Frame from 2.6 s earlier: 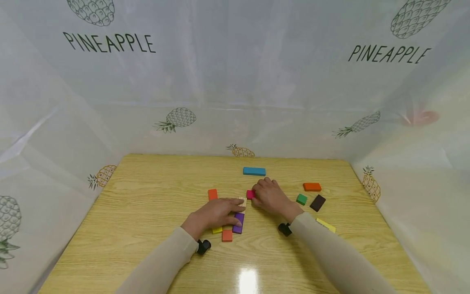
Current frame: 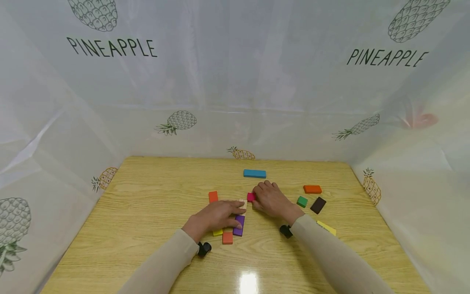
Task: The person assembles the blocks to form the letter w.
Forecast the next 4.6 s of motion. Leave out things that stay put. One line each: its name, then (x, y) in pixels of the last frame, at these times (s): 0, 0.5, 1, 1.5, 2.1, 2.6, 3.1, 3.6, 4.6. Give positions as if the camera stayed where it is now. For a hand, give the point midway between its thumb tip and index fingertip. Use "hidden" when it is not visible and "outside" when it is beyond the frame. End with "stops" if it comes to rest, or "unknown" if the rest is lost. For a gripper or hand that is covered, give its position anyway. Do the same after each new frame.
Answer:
right hand: (256, 200) (256, 201) (255, 200) (261, 199) (284, 199) (308, 203) (323, 206) stops

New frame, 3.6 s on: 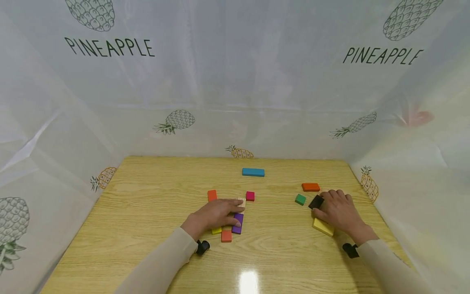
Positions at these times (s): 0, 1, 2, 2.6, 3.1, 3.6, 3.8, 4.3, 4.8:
dark brown rectangular block: (316, 203) (316, 203) (286, 198) (260, 208) stops
right hand: (322, 205) (322, 207) (290, 201) (263, 211) stops

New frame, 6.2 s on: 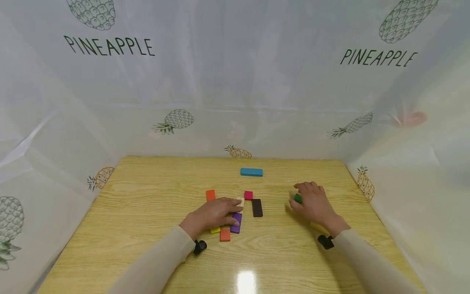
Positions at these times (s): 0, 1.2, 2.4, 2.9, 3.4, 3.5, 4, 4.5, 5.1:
pale yellow rectangular block: hidden (318, 219) (303, 216) (276, 221) (263, 228) (261, 228) (260, 225) stops
right hand: (296, 196) (328, 231) (307, 220) (280, 224) (265, 232) (264, 232) stops

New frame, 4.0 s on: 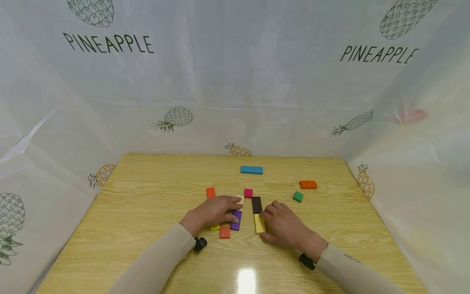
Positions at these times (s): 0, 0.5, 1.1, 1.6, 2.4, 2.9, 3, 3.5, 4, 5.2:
small green square block: (298, 197) (298, 197) (298, 197) (298, 197) (298, 197) (298, 197) (298, 197) (298, 196) (298, 196) (274, 222)
left hand: (242, 216) (242, 216) (242, 216) (243, 214) (263, 220) (264, 224) stops
right hand: (262, 228) (262, 228) (261, 228) (271, 215) (298, 199) (301, 198) (301, 198) (302, 199) (305, 202) (279, 226)

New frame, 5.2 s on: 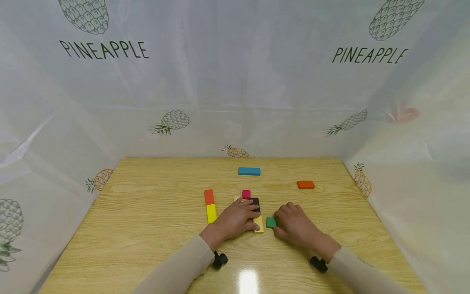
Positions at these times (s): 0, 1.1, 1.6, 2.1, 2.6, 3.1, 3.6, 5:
small green square block: (271, 222) (269, 237) stops
long blue block: (249, 171) (249, 171) (249, 171) (249, 171) (249, 171) (249, 171) (247, 171) (264, 176)
right hand: (277, 226) (273, 241) (273, 241) (276, 223) (272, 192) (262, 176) (254, 172) (270, 179)

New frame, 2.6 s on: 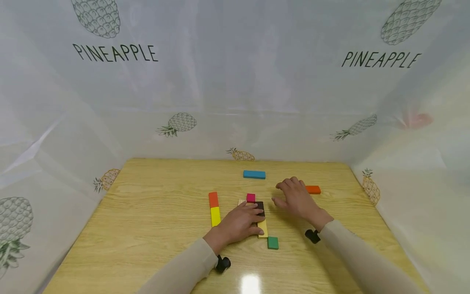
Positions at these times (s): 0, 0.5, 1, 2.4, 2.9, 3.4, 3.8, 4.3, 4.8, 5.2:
long blue block: (254, 174) (254, 174) (252, 174) (270, 180) (271, 180) (273, 182) (279, 187) (287, 201) (287, 213) (285, 219)
right hand: (277, 196) (268, 179) (259, 175) (276, 183) (276, 183) (279, 185) (284, 190) (292, 205) (291, 216) (289, 222)

